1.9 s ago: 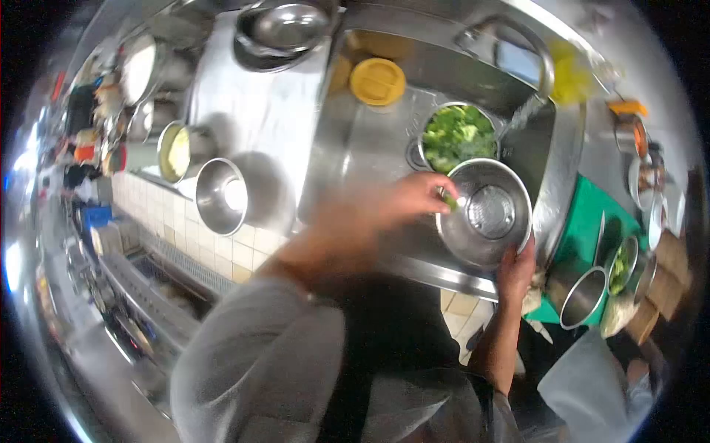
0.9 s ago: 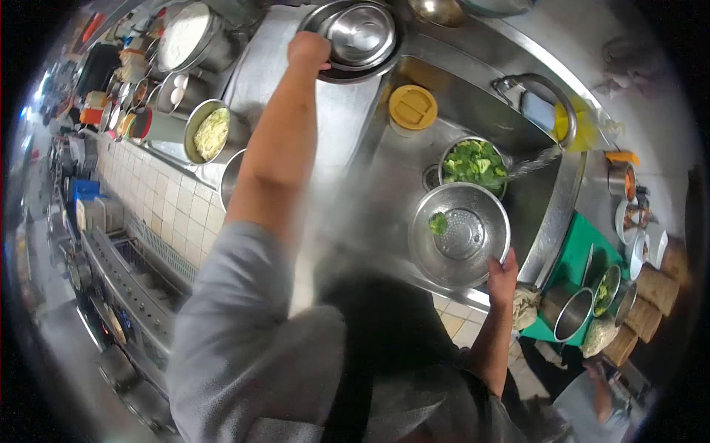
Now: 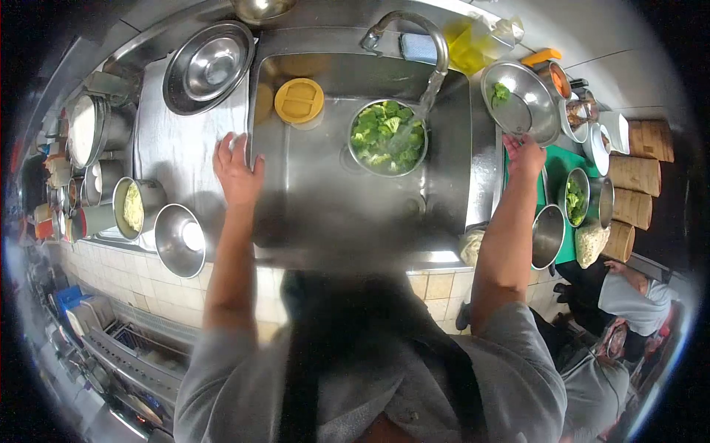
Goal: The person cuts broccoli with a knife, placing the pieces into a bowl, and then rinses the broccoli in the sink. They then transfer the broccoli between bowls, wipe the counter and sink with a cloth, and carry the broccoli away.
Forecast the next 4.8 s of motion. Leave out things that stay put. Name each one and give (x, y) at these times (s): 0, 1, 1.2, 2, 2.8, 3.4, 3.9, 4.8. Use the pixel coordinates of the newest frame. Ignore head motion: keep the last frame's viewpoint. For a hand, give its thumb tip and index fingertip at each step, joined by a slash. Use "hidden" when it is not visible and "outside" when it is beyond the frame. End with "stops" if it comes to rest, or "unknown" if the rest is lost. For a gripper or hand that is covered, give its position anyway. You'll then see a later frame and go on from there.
steel colander: (519, 103) (510, 94) (510, 94) (510, 94) (510, 94) (428, 173) (322, 126) (309, 117)
left hand: (257, 154)/(245, 133) (253, 152)/(246, 132) (254, 153)/(246, 132) (253, 153)/(244, 132) (252, 152)/(244, 132) (251, 156)/(240, 136) (295, 163)/(292, 142) (307, 196)/(303, 183)
right hand: (524, 129)/(528, 126) (369, 163)/(388, 138) (375, 161)/(389, 143) (534, 89)/(533, 86) (517, 110)/(495, 110) (430, 227)/(436, 219) (371, 163)/(363, 166) (332, 143)/(328, 153)

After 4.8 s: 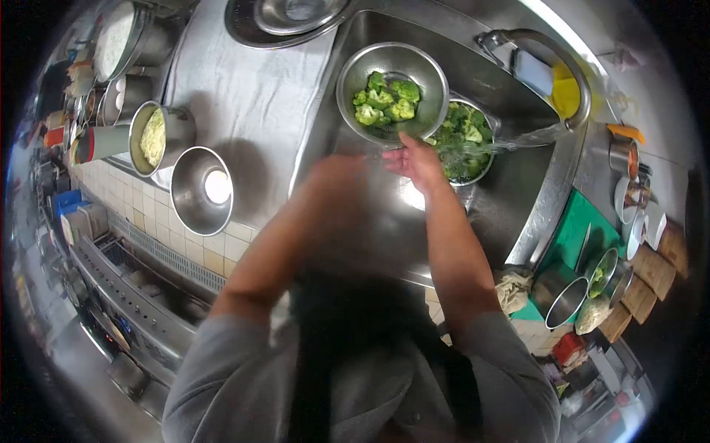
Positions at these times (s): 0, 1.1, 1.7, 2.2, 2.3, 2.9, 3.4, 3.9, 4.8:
broccoli florets: (461, 140) (457, 136) (463, 147) (495, 136) (500, 136) (504, 130) (403, 94) (391, 97) (391, 97)
left hand: (361, 178)/(360, 161) (310, 121)/(309, 115) (310, 121)/(308, 114) (310, 120)/(309, 114) (311, 121)/(309, 115) (515, 110)/(513, 108) (391, 68)/(404, 72) (374, 164)/(374, 150) (463, 156)/(452, 128)
right hand: (407, 130)/(397, 138) (456, 148)/(463, 143) (472, 154)/(476, 148) (503, 141)/(508, 129) (510, 141)/(515, 128) (510, 139)/(517, 116) (486, 116)/(487, 97) (440, 159)/(457, 139) (445, 149)/(452, 140)

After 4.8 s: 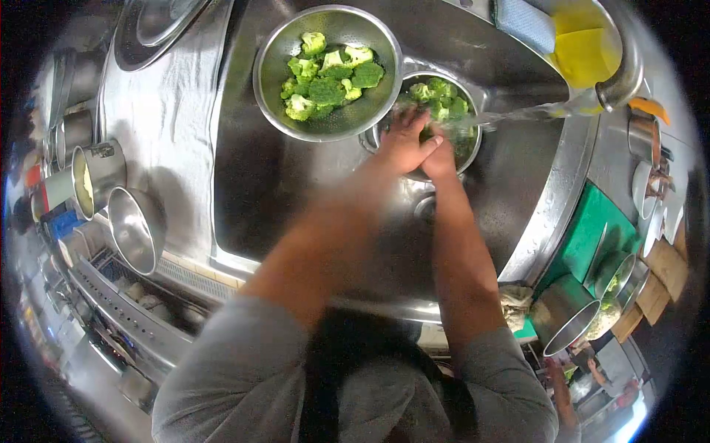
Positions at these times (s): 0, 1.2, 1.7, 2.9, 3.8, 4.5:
broccoli florets: (330, 78) (381, 66) (325, 72) stops
left hand: (440, 140)/(424, 106) (373, 81)/(351, 46) (371, 150)/(353, 99) (432, 155)/(447, 114) (283, 105)/(276, 61) (408, 125)/(428, 101)
right hand: (418, 132)/(428, 120) (376, 101)/(412, 60) (408, 136)/(422, 103) (437, 152)/(451, 108) (431, 100)/(448, 92) (438, 139)/(443, 119)

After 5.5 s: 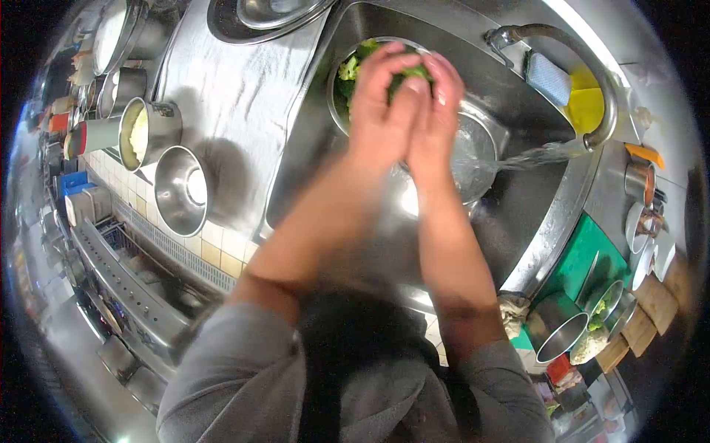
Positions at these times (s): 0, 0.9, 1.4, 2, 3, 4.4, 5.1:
steel colander: (355, 83) (355, 83) (355, 83) (355, 83) (355, 83) (355, 83) (385, 97)
wide steel basin: (464, 157) (456, 156) (465, 205) (471, 247) (437, 257) (241, 17) (241, 17)
broccoli florets: (357, 73) (357, 73) (357, 73) (357, 73) (357, 73) (357, 73) (386, 97)
left hand: (415, 82)/(415, 61) (346, 146)/(336, 118) (396, 212)/(400, 181) (423, 233)/(431, 178) (251, 27)/(246, 23) (174, 50)/(173, 43) (165, 170)/(173, 151)
right hand: (420, 80)/(429, 57) (455, 189)/(456, 189) (484, 224)/(496, 219) (495, 294)/(525, 276) (480, 301)/(496, 274) (411, 166)/(424, 155) (412, 131)/(428, 125)

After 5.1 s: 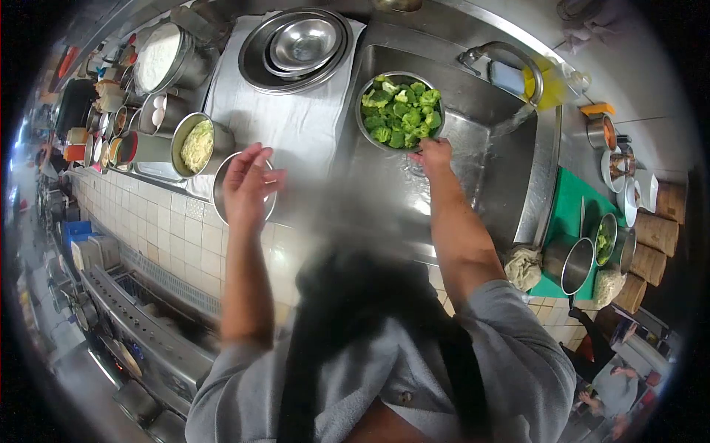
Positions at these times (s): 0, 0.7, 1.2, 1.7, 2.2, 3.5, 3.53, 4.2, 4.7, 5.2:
steel colander: (399, 112) (444, 191) (574, 165) (579, 145) stops
steel mixing bowl: (244, 188) (244, 188) (244, 188) (244, 188) (244, 188) (487, 154) (487, 155) (548, 167) (538, 199) (453, 157)
steel mixing bowl: hidden hidden hidden hidden hidden hidden hidden (479, 160) (455, 153) (429, 135)
broccoli florets: (401, 112) (444, 187) (575, 163) (580, 144) stops
left hand: (258, 154)/(259, 143) (348, 160)/(349, 151) (400, 165)/(400, 155) (359, 181)/(356, 171) (216, 190)/(215, 179) (467, 152)/(461, 148) (467, 152)/(461, 148) (461, 164)/(453, 157) (430, 154)/(428, 152) (407, 130)/(402, 145)
right hand: (419, 137)/(429, 132) (474, 218)/(477, 209) (569, 194)/(572, 190) (569, 167)/(569, 166) (505, 210)/(508, 203) (497, 167)/(501, 163) (497, 168)/(503, 163) (557, 172)/(563, 150) (558, 201)/(556, 187) (482, 146)/(485, 135)

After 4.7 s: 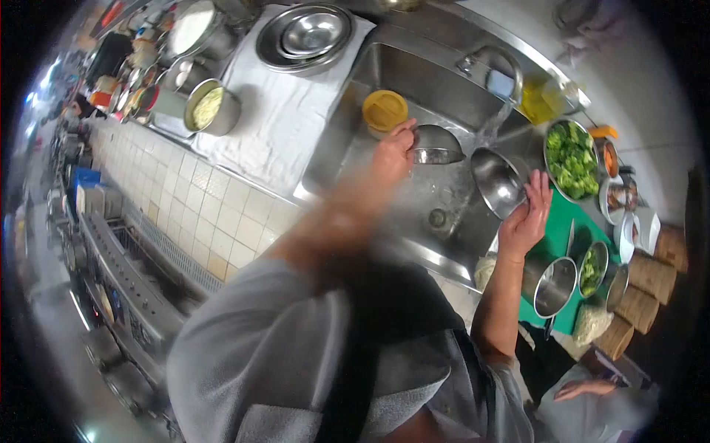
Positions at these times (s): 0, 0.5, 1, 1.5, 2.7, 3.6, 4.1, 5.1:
steel mixing bowl: (499, 184) (427, 145) (401, 150) (346, 58) (303, 37) stops
steel mixing bowl: (434, 145) (404, 120) (397, 163) (358, 71) hidden hidden hidden hidden
stack of small steel bowls: (312, 33) (312, 33) (325, 35) (289, 3) (300, 38) stops
steel pot of shredded cabbage: (211, 107) (211, 107) (211, 107) (211, 107) (213, 106) outside hidden hidden
crumpled beige cloth: (485, 271) (485, 271) (485, 271) (485, 271) (485, 271) (485, 271) (485, 271) (492, 254)
left hand: (409, 143)/(407, 140) (384, 113)/(379, 128) (290, 36)/(288, 35) (257, 14)/(260, 18) (203, 130)/(191, 125) unknown
right hand: (531, 199)/(529, 182) (460, 140)/(466, 130) (425, 178)/(430, 176) (380, 77)/(388, 73) (393, 164)/(399, 161) (415, 231)/(420, 227) (418, 204)/(423, 201) (484, 127)/(478, 129)

